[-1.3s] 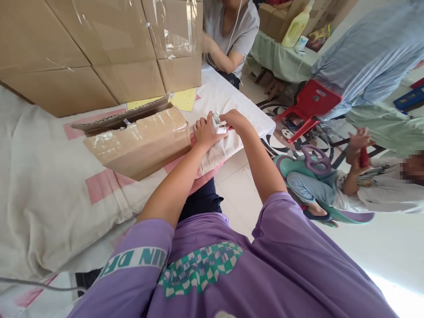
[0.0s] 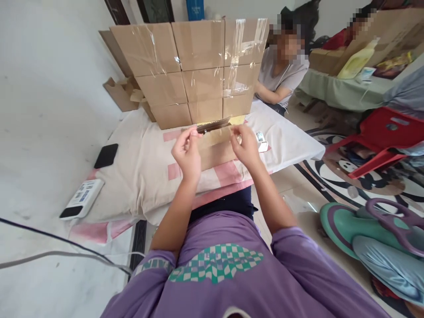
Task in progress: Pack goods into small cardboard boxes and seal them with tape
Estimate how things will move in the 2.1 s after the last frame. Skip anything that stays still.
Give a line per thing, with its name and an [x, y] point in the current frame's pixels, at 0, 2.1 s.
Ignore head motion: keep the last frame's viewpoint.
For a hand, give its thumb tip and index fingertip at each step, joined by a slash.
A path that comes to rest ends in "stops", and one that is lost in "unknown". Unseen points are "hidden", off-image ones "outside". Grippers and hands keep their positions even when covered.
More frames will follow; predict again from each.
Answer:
small brown cardboard box: [215, 145] [257, 97]
left hand: [195, 129]/[197, 127] [168, 142]/[170, 150]
right hand: [227, 132]/[225, 130] [256, 111]/[270, 103]

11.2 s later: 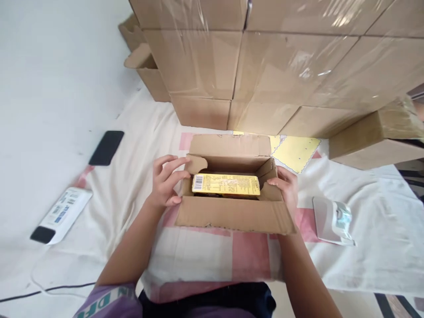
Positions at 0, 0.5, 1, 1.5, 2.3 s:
small brown cardboard box: [231, 187] [229, 196] [216, 197] [225, 192] [222, 201]
left hand: [178, 206]/[188, 180] [197, 207]/[193, 197] [164, 198]/[183, 180] [184, 188]/[177, 151] [185, 179]/[192, 178]

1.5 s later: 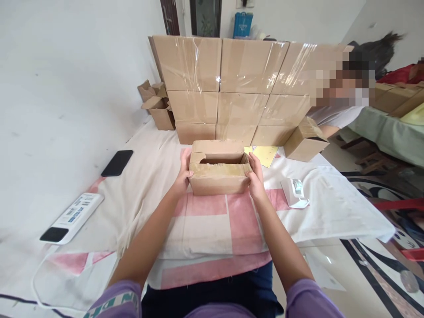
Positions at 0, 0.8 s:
left hand: [192, 171]/[187, 147] [193, 163]/[196, 166]
right hand: [246, 171]/[249, 154] [246, 165]/[238, 165]

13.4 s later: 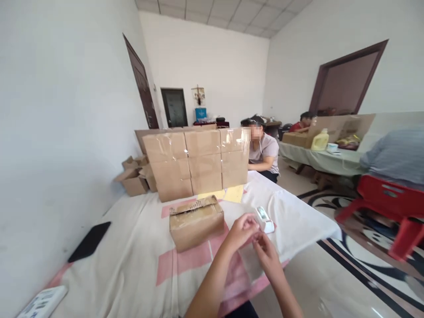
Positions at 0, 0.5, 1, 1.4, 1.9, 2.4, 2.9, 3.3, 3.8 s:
strip of clear tape: [255, 235] [218, 251] [213, 237] [202, 203] [201, 204] [211, 202] [213, 200] stops
left hand: [258, 225]/[258, 216] [213, 250]/[214, 256] [198, 237]/[199, 245] [194, 208]/[189, 219] [191, 206]/[188, 213] [208, 203]/[207, 207] [211, 199]/[207, 203] [214, 197]/[209, 200] [215, 202]/[209, 206]
right hand: [254, 237]/[253, 238] [217, 255]/[217, 259] [228, 242]/[228, 249] [212, 199]/[209, 195] [215, 203]/[209, 197] [214, 196]/[208, 193] stops

